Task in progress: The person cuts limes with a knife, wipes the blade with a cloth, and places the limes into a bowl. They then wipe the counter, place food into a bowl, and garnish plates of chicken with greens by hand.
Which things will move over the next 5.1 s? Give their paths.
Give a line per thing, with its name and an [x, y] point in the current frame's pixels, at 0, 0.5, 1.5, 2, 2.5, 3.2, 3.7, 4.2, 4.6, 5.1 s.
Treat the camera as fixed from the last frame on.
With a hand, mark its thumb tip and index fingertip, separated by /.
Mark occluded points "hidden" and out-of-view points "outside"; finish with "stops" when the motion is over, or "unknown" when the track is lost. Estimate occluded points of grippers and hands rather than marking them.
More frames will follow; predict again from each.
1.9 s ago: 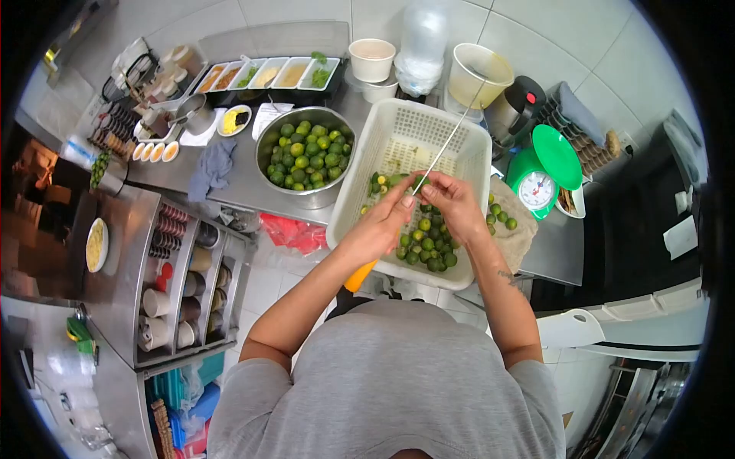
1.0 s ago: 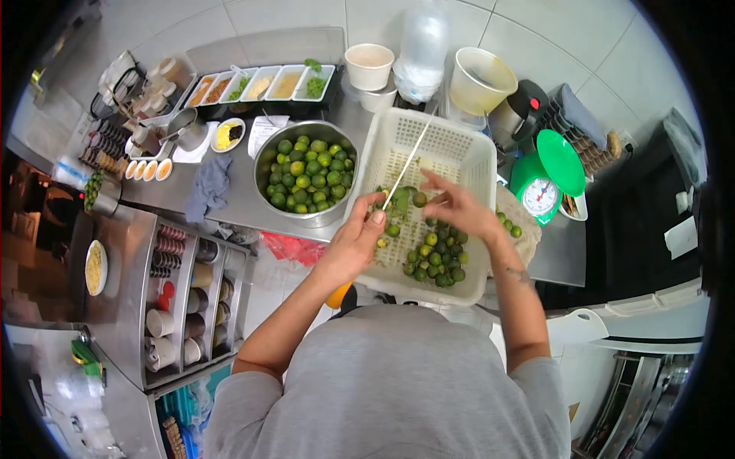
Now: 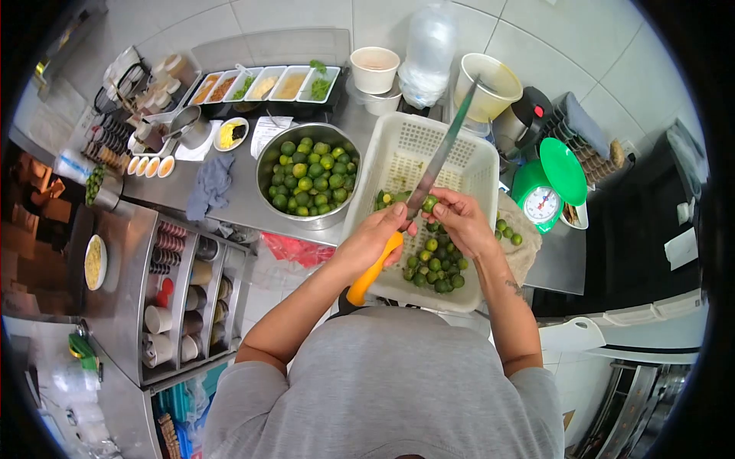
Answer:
long knife with orange handle: [420, 193] [413, 212] [354, 162] [362, 176] [422, 198] [415, 210] [344, 174] [356, 191] [407, 213] [418, 203]
small green lime: [431, 203] [426, 186] hidden hidden hidden hidden hidden hidden hidden hidden
small green lime: hidden hidden hidden [429, 211] [422, 195] [428, 197] [416, 193] hidden hidden hidden
left hand: [400, 204]/[416, 213] [400, 235]/[394, 206] [343, 181]/[337, 166] [355, 194]/[348, 174] [412, 208]/[415, 196] [399, 234]/[393, 204] [342, 187]/[343, 175] [342, 208]/[356, 234] [394, 231]/[393, 220] [410, 217]/[413, 215]
right hand: [434, 207]/[423, 193] [429, 191]/[420, 183] [396, 165]/[391, 160] [426, 217]/[424, 207] [432, 197]/[425, 185] [422, 202]/[428, 191] [424, 199]/[417, 184] [432, 214]/[421, 208] [428, 230]/[422, 219] [428, 217]/[421, 199]

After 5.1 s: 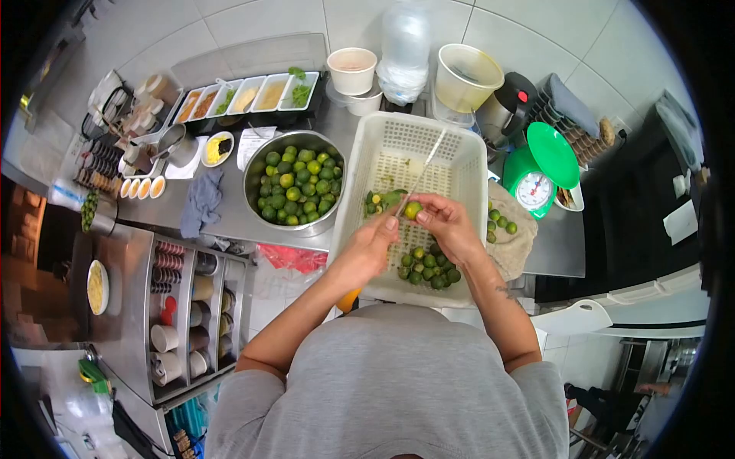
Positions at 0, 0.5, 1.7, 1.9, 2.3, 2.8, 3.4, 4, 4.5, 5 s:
long knife with orange handle: [404, 203] [408, 211] [300, 174] [290, 172] [355, 182] [388, 194] [382, 216] [359, 187] [291, 173] [342, 193]
small yellow-green lime: [412, 210] [410, 193] hidden hidden hidden hidden hidden hidden hidden hidden
left hand: [396, 219]/[401, 215] [392, 241]/[385, 211] [293, 193]/[299, 186] [283, 191]/[290, 182] [345, 205]/[345, 192] [375, 216]/[378, 197] [372, 241]/[362, 213] [350, 206]/[346, 194] [285, 192]/[295, 198] [331, 207]/[338, 205]
right hand: [416, 215]/[409, 198] [416, 198]/[410, 186] [322, 210]/[322, 205] [327, 193]/[322, 183] [453, 204]/[443, 200] [408, 193]/[398, 180] [400, 195]/[399, 181] [362, 197]/[363, 193] [349, 187]/[341, 183] [412, 212]/[403, 204]

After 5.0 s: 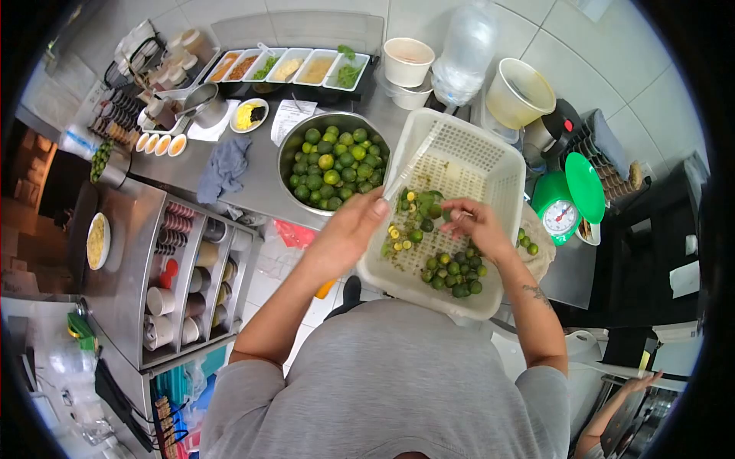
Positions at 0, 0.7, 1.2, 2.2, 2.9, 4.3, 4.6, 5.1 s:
long knife with orange handle: [394, 188] [423, 204] [420, 204] [417, 192] [401, 188] [451, 217] [440, 200] [412, 192]
left hand: [383, 201]/[385, 199] [412, 218]/[416, 205] [407, 219]/[411, 214] [404, 212]/[394, 204] [392, 205]/[396, 195] [435, 242]/[430, 209] [427, 223]/[423, 189] [401, 210]/[390, 203]
right hand: [451, 218]/[442, 208] [449, 206]/[440, 195] [439, 216]/[428, 210] [416, 210]/[411, 202] [485, 195]/[471, 181] [476, 190]/[471, 179] [440, 199]/[434, 190] [429, 206]/[426, 193]

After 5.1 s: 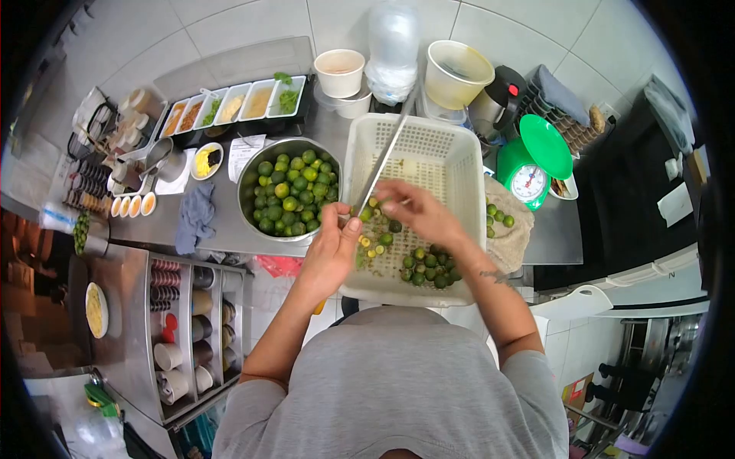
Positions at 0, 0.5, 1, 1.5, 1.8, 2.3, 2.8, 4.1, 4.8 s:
long knife with orange handle: [363, 200] [337, 197] [402, 217] [400, 210] [394, 200] [310, 180] [406, 211] [305, 185] [411, 217]
small green lime: hidden [421, 191] [414, 193] [400, 204] [392, 211] hidden hidden hidden hidden
small green lime: hidden hidden hidden hidden hidden [408, 225] [419, 189] hidden hidden
left hand: [355, 220]/[346, 216] [329, 217]/[327, 200] [390, 246]/[381, 215] [389, 238]/[378, 204] [386, 217]/[377, 210] [309, 198]/[312, 192] [392, 242]/[383, 219] [306, 203]/[295, 203] [400, 236]/[403, 222]
right hand: [385, 208]/[380, 196] [431, 193]/[418, 182] [418, 201]/[415, 189] [396, 214]/[400, 205] [396, 227]/[393, 215] [416, 230]/[406, 220] [426, 196]/[419, 183] [413, 266]/[400, 255] [422, 220]/[410, 206]

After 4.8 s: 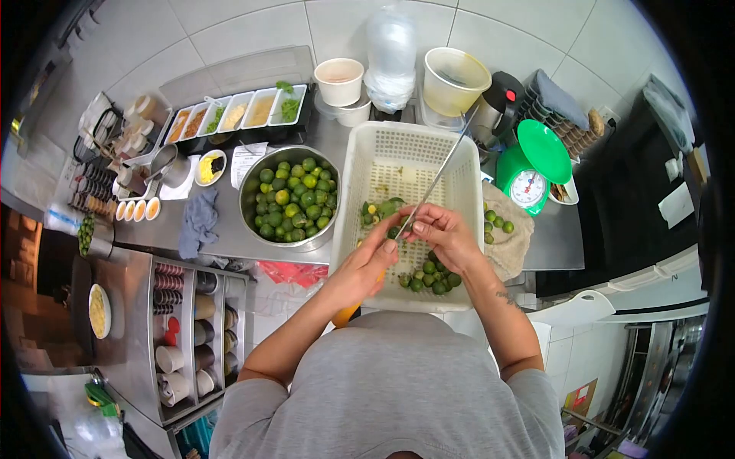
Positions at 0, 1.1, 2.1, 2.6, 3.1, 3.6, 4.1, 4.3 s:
long knife with orange handle: [407, 223] [398, 215] [385, 211] [402, 218] [412, 226] [392, 204] [279, 177] [295, 188]
small yellow-green lime: hidden hidden [423, 225] [412, 209] [425, 195] hidden hidden hidden
left hand: [394, 241]/[399, 227] [390, 241]/[380, 216] [373, 233]/[372, 211] [390, 235]/[394, 214] [396, 256]/[389, 236] [382, 233]/[372, 207] [275, 194]/[280, 191] [289, 208]/[288, 194]
right hand: [418, 226]/[406, 212] [394, 226]/[386, 217] [424, 221]/[419, 216] [420, 209]/[409, 195] [432, 199]/[429, 189] [390, 212]/[392, 202] [377, 167]/[370, 154] [375, 166]/[371, 157]

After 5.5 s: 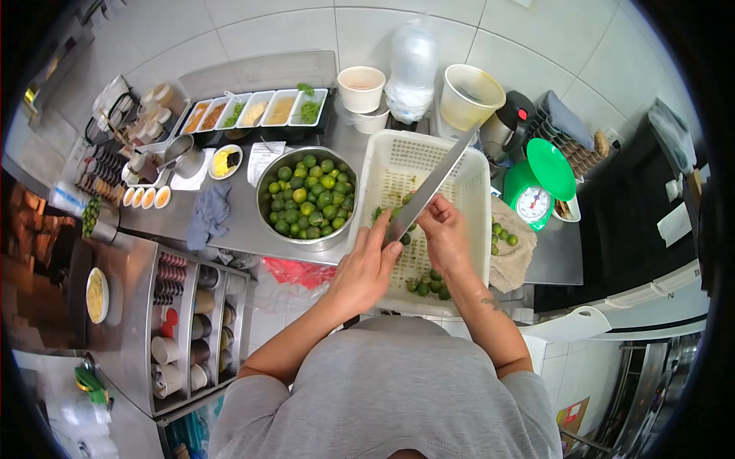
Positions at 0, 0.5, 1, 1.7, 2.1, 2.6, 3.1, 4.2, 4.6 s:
long knife with orange handle: [405, 218] [353, 199] [321, 184] [402, 223] [402, 228] [350, 198] [347, 199] [414, 229] [406, 218]
small green lime: [410, 200] [357, 207] hidden hidden hidden hidden hidden hidden hidden
small green lime: hidden hidden hidden hidden hidden hidden [421, 246] [421, 211] hidden
left hand: [395, 244]/[385, 216] [347, 212]/[342, 204] [314, 205]/[310, 193] [394, 244]/[387, 219] [393, 256]/[379, 223] [342, 214]/[337, 204] [341, 217]/[333, 197] [400, 257]/[391, 227] [394, 244]/[387, 218]
right hand: [414, 208]/[413, 196] [402, 214]/[393, 197] [445, 260]/[441, 254] [422, 214]/[408, 204] [407, 219]/[402, 205] [411, 242]/[400, 231] [428, 243]/[421, 239] [425, 217]/[428, 205] [404, 224]/[405, 213]

